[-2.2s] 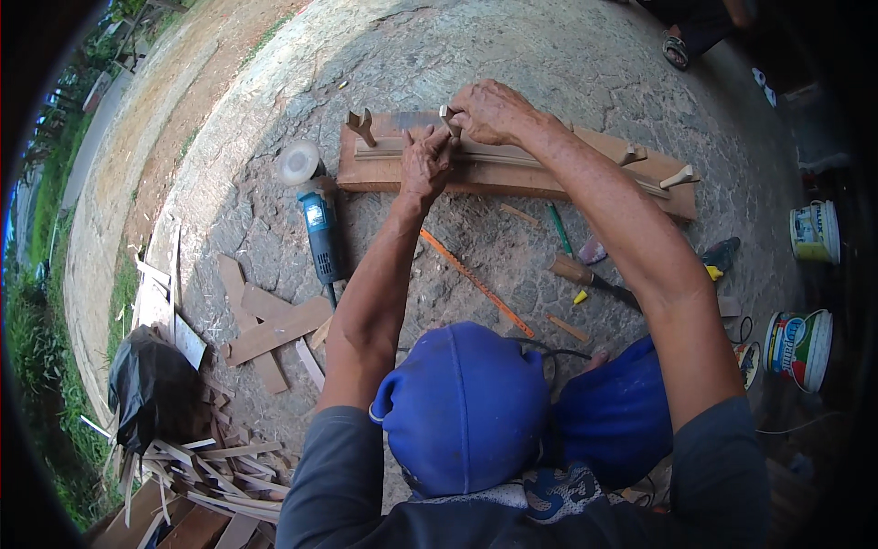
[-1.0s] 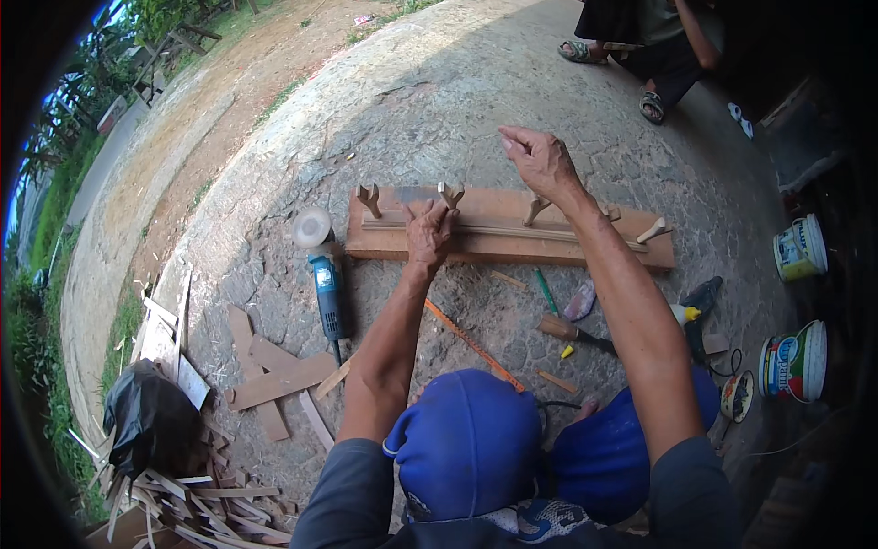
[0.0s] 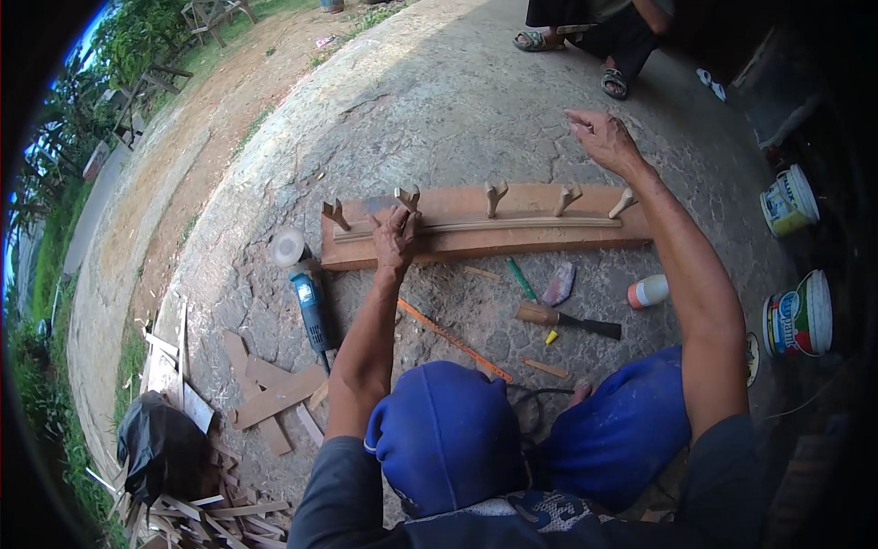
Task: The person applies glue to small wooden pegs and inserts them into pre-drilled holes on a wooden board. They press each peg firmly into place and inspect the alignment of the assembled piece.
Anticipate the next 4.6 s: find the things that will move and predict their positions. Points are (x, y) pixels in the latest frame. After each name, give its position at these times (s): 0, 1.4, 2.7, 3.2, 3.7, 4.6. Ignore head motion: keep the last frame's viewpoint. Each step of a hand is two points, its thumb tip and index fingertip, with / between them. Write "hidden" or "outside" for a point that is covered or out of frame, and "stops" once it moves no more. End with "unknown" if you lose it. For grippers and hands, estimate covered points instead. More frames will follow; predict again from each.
green pencil: (523, 280) (523, 280) (501, 188) (494, 189) (471, 129) (471, 129)
left hand: (416, 213)/(414, 211) (417, 215)/(414, 211) (422, 254)/(409, 236) (428, 271)/(418, 251) (424, 279)/(416, 261) (372, 229)/(329, 230)
right hand: (575, 126)/(568, 114) (577, 138)/(570, 131) (498, 212)/(505, 206) (523, 192)/(513, 203) (507, 219)/(502, 231) (349, 214)/(345, 191)

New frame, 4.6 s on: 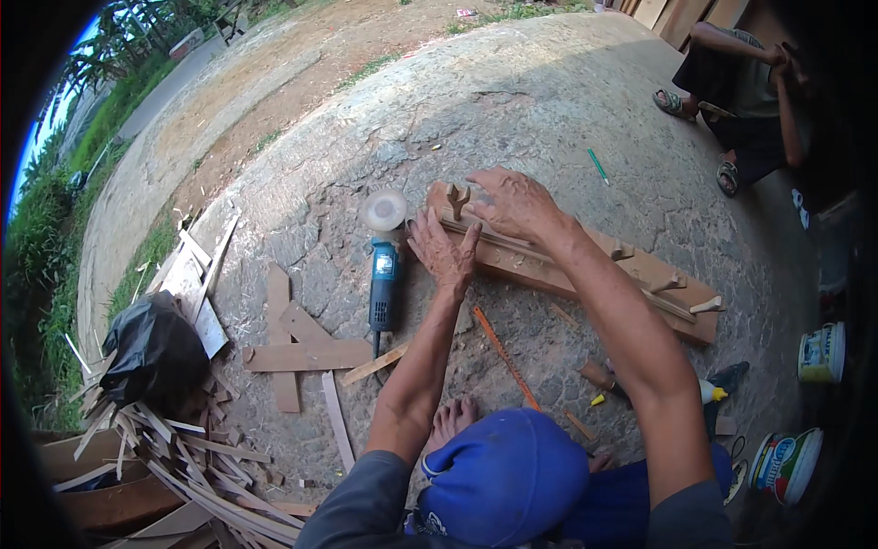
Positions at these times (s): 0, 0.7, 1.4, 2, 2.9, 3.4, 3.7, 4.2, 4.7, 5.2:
forked wooden peg: (457, 202) (457, 213) (502, 172) (624, 283) (701, 327) (697, 352) (704, 335) (706, 351) (709, 346) (713, 351)
glue bottle with yellow nozzle: (705, 391) (705, 391) (705, 391) (705, 391) (733, 371) (765, 382) (757, 374) (772, 376) (769, 385) (766, 393)
left hand: (477, 226)/(431, 208) (486, 229)/(445, 207) (481, 225)/(439, 207) (617, 259)/(619, 251) (710, 339)/(697, 329) (703, 364)/(693, 343) (707, 349)/(696, 339) (705, 369)/(692, 359) (707, 363)/(700, 354) (705, 363)/(703, 344)
right hand: (473, 207)/(474, 180) (459, 216)/(456, 198) (500, 153)/(518, 166) (622, 335)/(623, 314) (709, 373)/(720, 363) (745, 425)/(748, 382) (751, 416)/(754, 382) (774, 406)/(775, 374) (776, 417)/(780, 381) (765, 414)/(778, 388)

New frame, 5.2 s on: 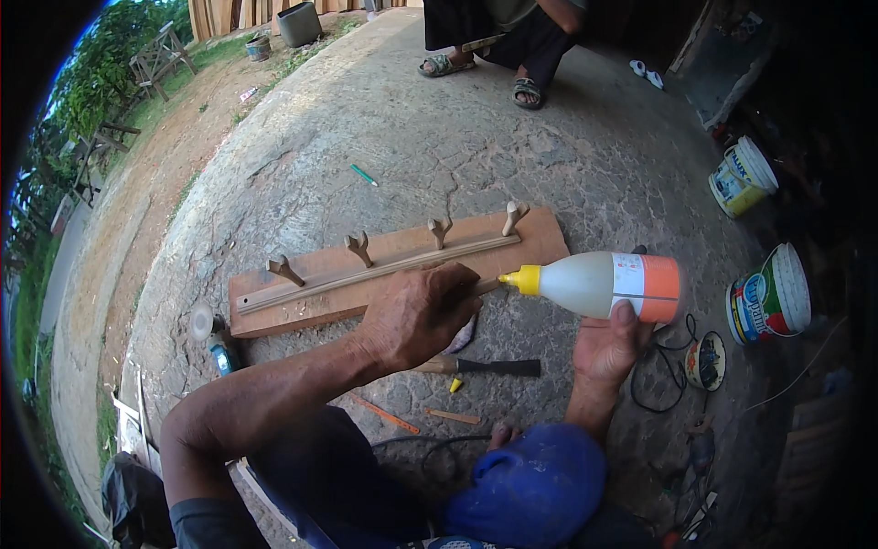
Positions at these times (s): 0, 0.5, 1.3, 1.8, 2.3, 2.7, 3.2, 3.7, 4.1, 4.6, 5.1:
glue bottle with yellow nozzle: (604, 285) (605, 297) (599, 301) (600, 303) (606, 301) (600, 304) (607, 305) (609, 307) (608, 308) (613, 307) (615, 306)
left hand: (473, 307)/(467, 286) (469, 307)/(467, 288) (471, 310)/(467, 290) (473, 315)/(469, 294) (474, 312)/(464, 302) (478, 306)/(464, 309) (476, 316)/(464, 310) (483, 307)/(460, 310) (477, 315)/(462, 307) (480, 307)/(462, 314) (482, 313)/(468, 309)
right hand: (625, 308)/(641, 261) (607, 326)/(650, 265) (594, 329)/(659, 266) (596, 330)/(671, 270) (602, 330)/(674, 272) (595, 334)/(669, 272) (600, 333)/(677, 273) stops

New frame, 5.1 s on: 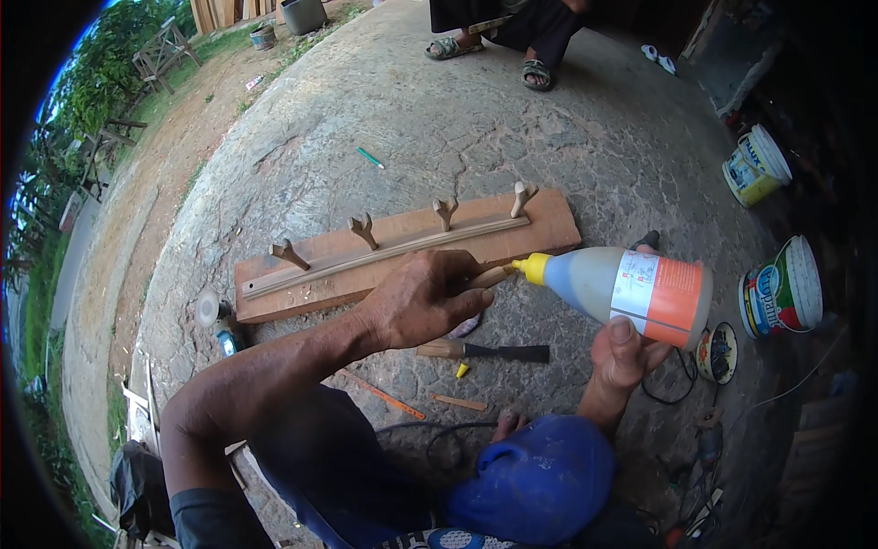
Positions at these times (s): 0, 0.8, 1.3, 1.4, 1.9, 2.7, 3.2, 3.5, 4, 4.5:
forked wooden peg: (486, 279) (490, 273) (487, 277) (489, 276) (481, 263) (411, 228) (366, 223) (370, 224) (395, 231) (410, 243)
glue bottle with yellow nozzle: (626, 291) (625, 292) (619, 291) (621, 291) (616, 262) (566, 294) stops
thin wooden spreader stick: hidden hidden hidden hidden hidden hidden hidden (411, 305) (467, 237) (448, 240)
left hand: (486, 296)/(473, 292) (498, 277)/(471, 303) (497, 277)/(475, 302) (497, 277)/(476, 302) (479, 263)/(472, 283) (403, 232)/(410, 250) (356, 224)/(371, 248) (364, 221)/(372, 246) (393, 237)/(398, 247) (409, 261)/(410, 259)
right hand: (615, 319)/(696, 263) (616, 324)/(697, 263) (614, 321)/(693, 261) (612, 322)/(691, 261) (654, 266)/(630, 241) (524, 313)/(522, 306) (398, 312)/(406, 313) (406, 308)/(405, 305) (483, 245)/(488, 236) (469, 264)/(470, 249)

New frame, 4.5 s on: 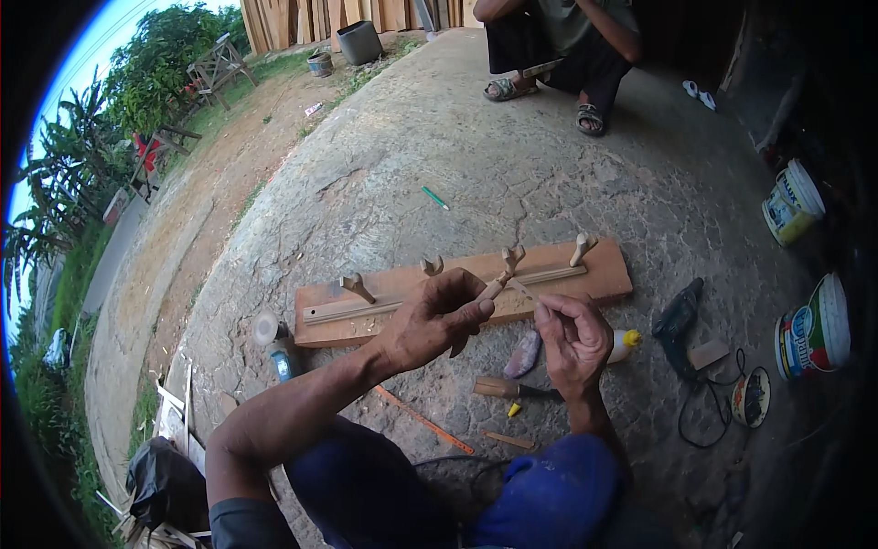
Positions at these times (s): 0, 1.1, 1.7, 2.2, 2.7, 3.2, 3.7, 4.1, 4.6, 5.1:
forked wooden peg: (490, 291) (477, 285) (484, 293) (487, 295) (483, 297) (466, 279) (440, 328) (394, 315) (308, 285) (306, 298)
thin wooden spreader stick: (525, 291) (524, 294) (514, 292) (518, 291) (514, 291) (495, 321) (465, 408) (465, 408) (465, 408) hidden
left hand: (489, 308)/(487, 305) (491, 311)/(481, 307) (489, 315)/(477, 316) (485, 318)/(480, 304) (483, 319)/(478, 308) (478, 291)/(478, 285) (444, 295)/(461, 314) (379, 305)/(410, 304) (330, 329)/(306, 319) (343, 319)/(314, 314)
right hand: (541, 313)/(544, 300) (545, 309)/(546, 299) (535, 308)/(536, 298) (537, 303)/(539, 293) (535, 303)/(532, 298) (509, 335)/(505, 330) (453, 360)/(447, 324) (417, 336)/(398, 326) (310, 277)/(314, 264) (312, 294)/(307, 282)

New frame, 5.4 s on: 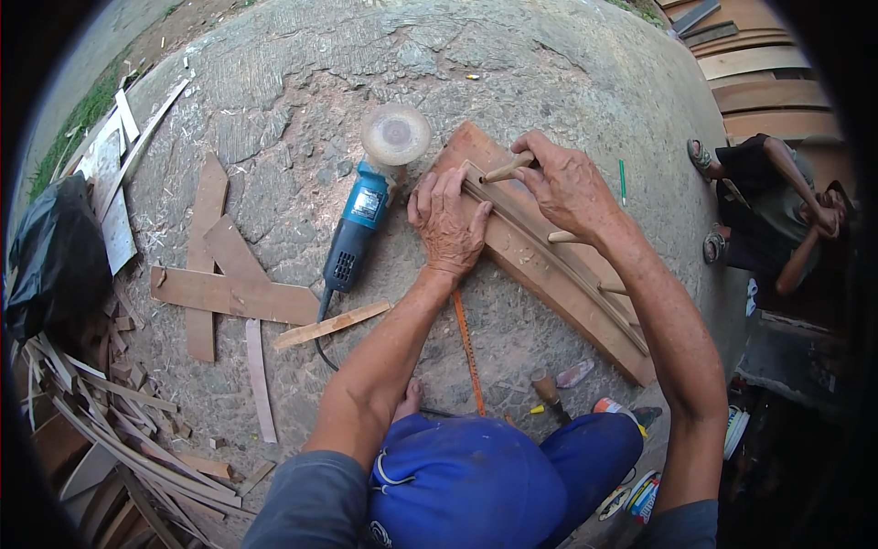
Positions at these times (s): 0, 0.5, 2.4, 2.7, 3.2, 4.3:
right hand: (521, 172)/(523, 151) (517, 171)/(516, 150) (524, 185)/(525, 154) (511, 181)/(509, 152) (513, 178)/(509, 144) (494, 174)/(526, 171)

